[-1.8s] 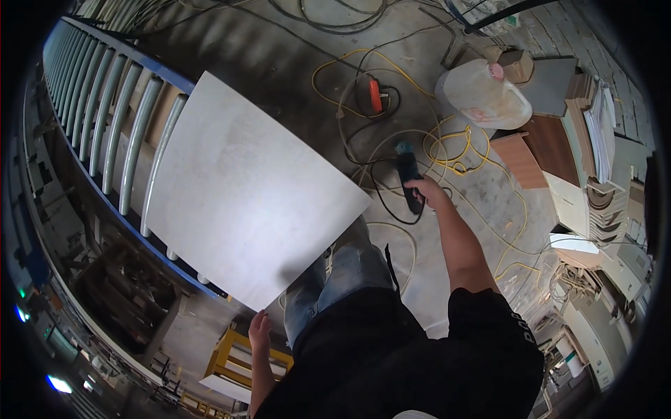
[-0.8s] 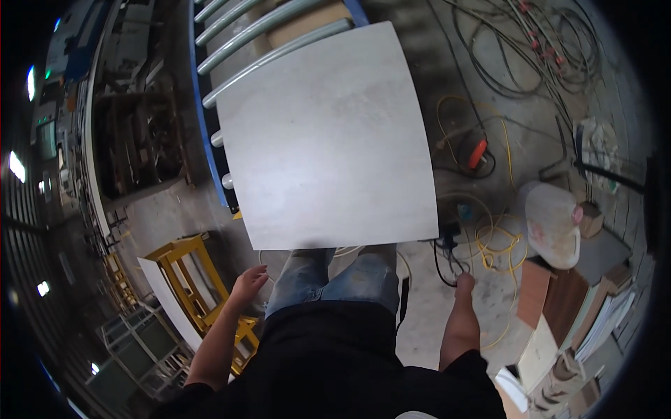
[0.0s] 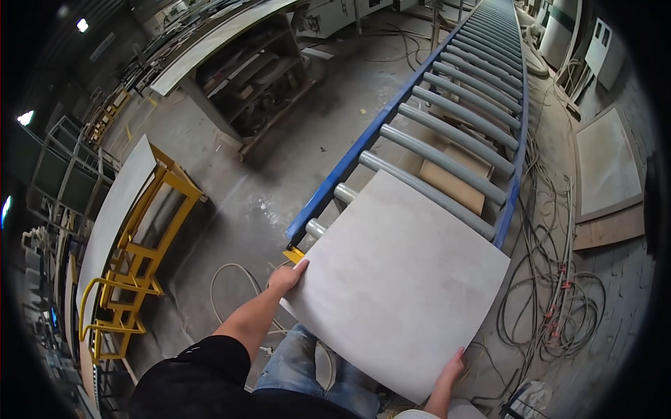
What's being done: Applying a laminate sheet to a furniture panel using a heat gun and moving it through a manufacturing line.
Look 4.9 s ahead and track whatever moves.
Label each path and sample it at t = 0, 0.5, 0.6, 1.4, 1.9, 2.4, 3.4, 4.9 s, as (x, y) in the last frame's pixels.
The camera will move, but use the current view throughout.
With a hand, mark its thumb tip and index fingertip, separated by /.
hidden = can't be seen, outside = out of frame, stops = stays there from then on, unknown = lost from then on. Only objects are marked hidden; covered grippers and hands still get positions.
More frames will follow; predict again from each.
square grey laminated panel: (398, 283) (354, 249) (336, 216) (176, 89) (198, 52) (209, 46) (233, 37) (237, 28)
left hand: (301, 262)/(287, 276) (219, 270)/(216, 286) (193, 254)/(193, 270) (106, 176)/(112, 192) (143, 107)/(145, 118) (170, 83)/(171, 93) (203, 72)/(205, 82) (215, 69)/(203, 66)
right hand: (461, 345)/(451, 349) (451, 363)/(445, 365) (448, 354)/(443, 354) (271, 145)/(288, 143) (269, 39)/(269, 48) (260, 19)/(265, 26) (270, 16)/(279, 21) (274, 15)/(280, 17)

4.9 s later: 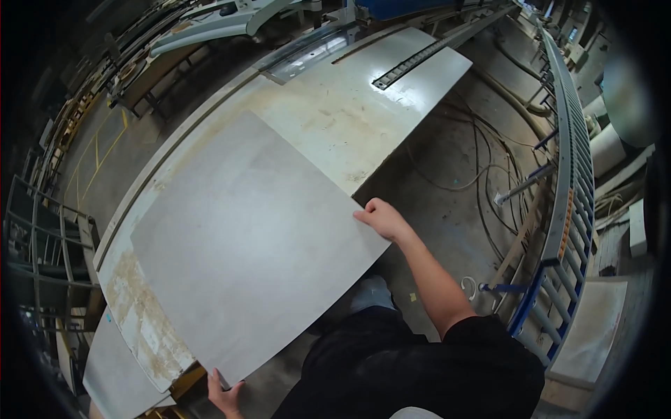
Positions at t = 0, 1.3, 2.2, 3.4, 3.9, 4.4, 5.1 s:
square grey laminated panel: (252, 246) (235, 251) (245, 248) (245, 247) (232, 239) stops
long sanding block with red abrasive edge: hidden hidden hidden outside (301, 316) (315, 334) (296, 324)
left hand: (244, 385)/(213, 370) (312, 318)/(295, 334) (343, 311)/(332, 319) (335, 292)/(319, 304) (375, 300)/(354, 340) (313, 334)/(303, 345) (294, 325)/(288, 339)
right hand: (357, 215)/(368, 218) (336, 81)/(340, 85) (244, 4)/outside (349, 11)/(313, 13) (391, 250)/(350, 245) (317, 242)/(286, 235) (305, 234)/(280, 230)

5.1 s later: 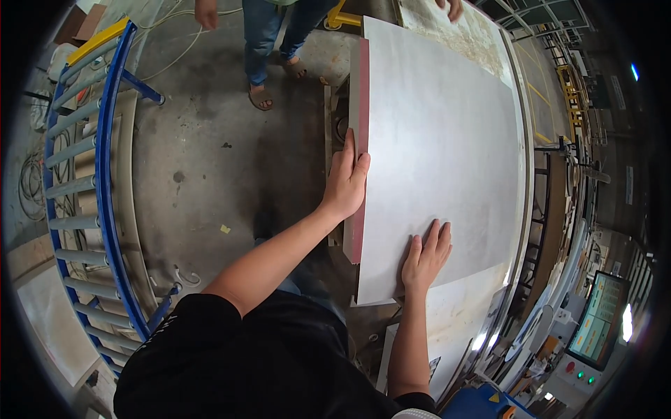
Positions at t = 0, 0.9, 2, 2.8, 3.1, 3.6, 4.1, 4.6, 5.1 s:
long sanding block with red abrasive edge: (359, 152) (336, 140) (362, 120) stops
left hand: (366, 153)/(349, 129) (343, 142)/(332, 119) (322, 243)/(325, 227) (317, 264)/(317, 245) (316, 275)/(315, 258) (281, 276)/(281, 265) (235, 305)/(234, 300) (220, 314)/(219, 307) (202, 316)/(206, 313)

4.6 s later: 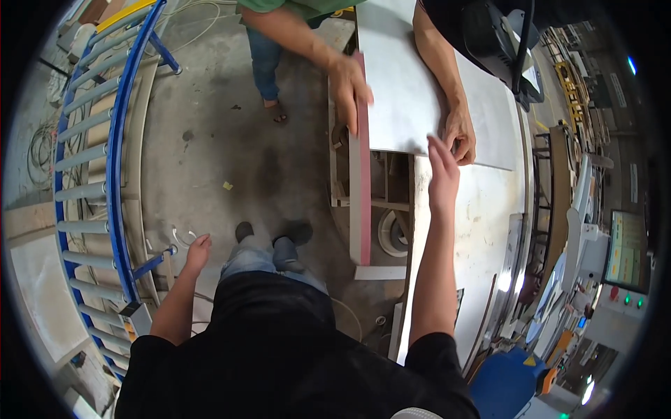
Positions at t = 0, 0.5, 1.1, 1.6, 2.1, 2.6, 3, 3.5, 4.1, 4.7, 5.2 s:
left hand: (209, 240)/(211, 235) (190, 246)/(196, 244) (215, 215)/(220, 210) (224, 197)/(227, 194) (217, 197)/(221, 185) (223, 178)/(228, 169) (226, 176)/(230, 169) (228, 171)/(232, 165) (227, 171)/(232, 165) (223, 167)/(229, 164) (223, 161)/(229, 158)
right hand: (435, 152)/(433, 141) (380, 311)/(379, 299) (342, 299)/(342, 293) (417, 188)/(416, 180) (424, 128)/(441, 119) (425, 127)/(442, 116) (425, 128)/(443, 116) (427, 130)/(445, 118) (428, 127)/(446, 116) (422, 133)/(435, 126) (450, 230)/(458, 226)

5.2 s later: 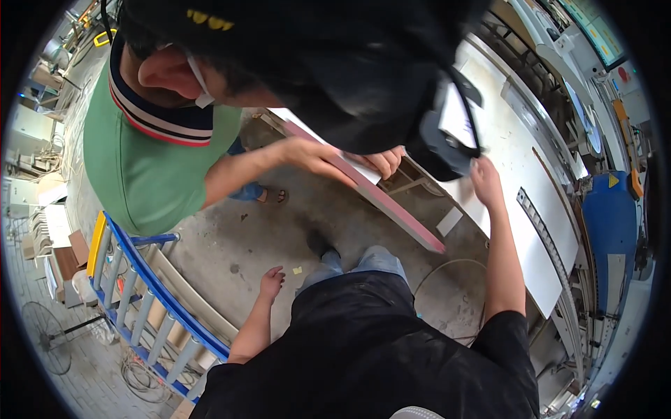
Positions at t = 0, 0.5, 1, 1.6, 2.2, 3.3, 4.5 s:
square grey laminated panel: (359, 166) (359, 166) (359, 166) (359, 166) (359, 166) (359, 166) (317, 22)
left hand: (281, 274)/(282, 267) (296, 295)/(296, 289) (298, 324)/(296, 318) (286, 285)/(287, 277) (268, 304)/(269, 298) (255, 285)/(256, 279) (258, 272)/(259, 267)
right hand: (470, 167)/(472, 155) (497, 235)/(501, 223) (498, 234)/(502, 221) (482, 205)/(488, 198) (336, 147)/(335, 125) (341, 154)/(336, 134) (381, 173)/(379, 150)

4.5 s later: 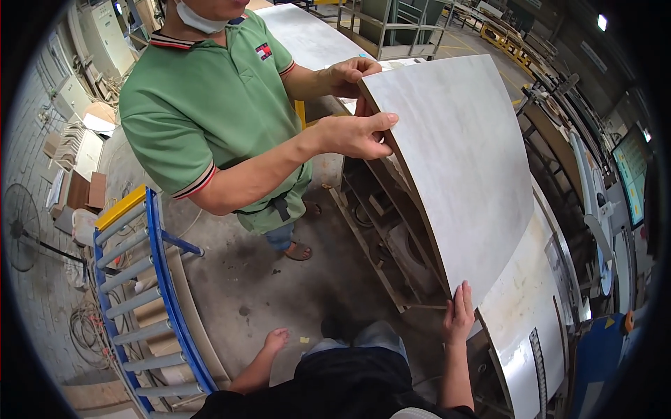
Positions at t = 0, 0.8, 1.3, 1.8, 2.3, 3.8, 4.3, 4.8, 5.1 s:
square grey laminated panel: (461, 168) (466, 164) (458, 137) (453, 119) (447, 112) (409, 121) (358, 171) (418, 128) (418, 128)
left hand: (286, 333)/(287, 329) (272, 285)/(274, 281) (390, 136)/(400, 123) (389, 121)/(404, 119) (392, 126)/(402, 118) (363, 232)/(369, 230) (371, 254)/(385, 266) (259, 268)/(265, 266) (269, 300)/(272, 293)
right hand: (452, 302)/(459, 286) (472, 212)/(472, 199) (462, 209)/(465, 196) (443, 224)/(452, 215) (431, 222)/(451, 214) (396, 232)/(410, 217) (382, 247)/(396, 236) (427, 303)/(433, 301) (376, 371)/(373, 373)

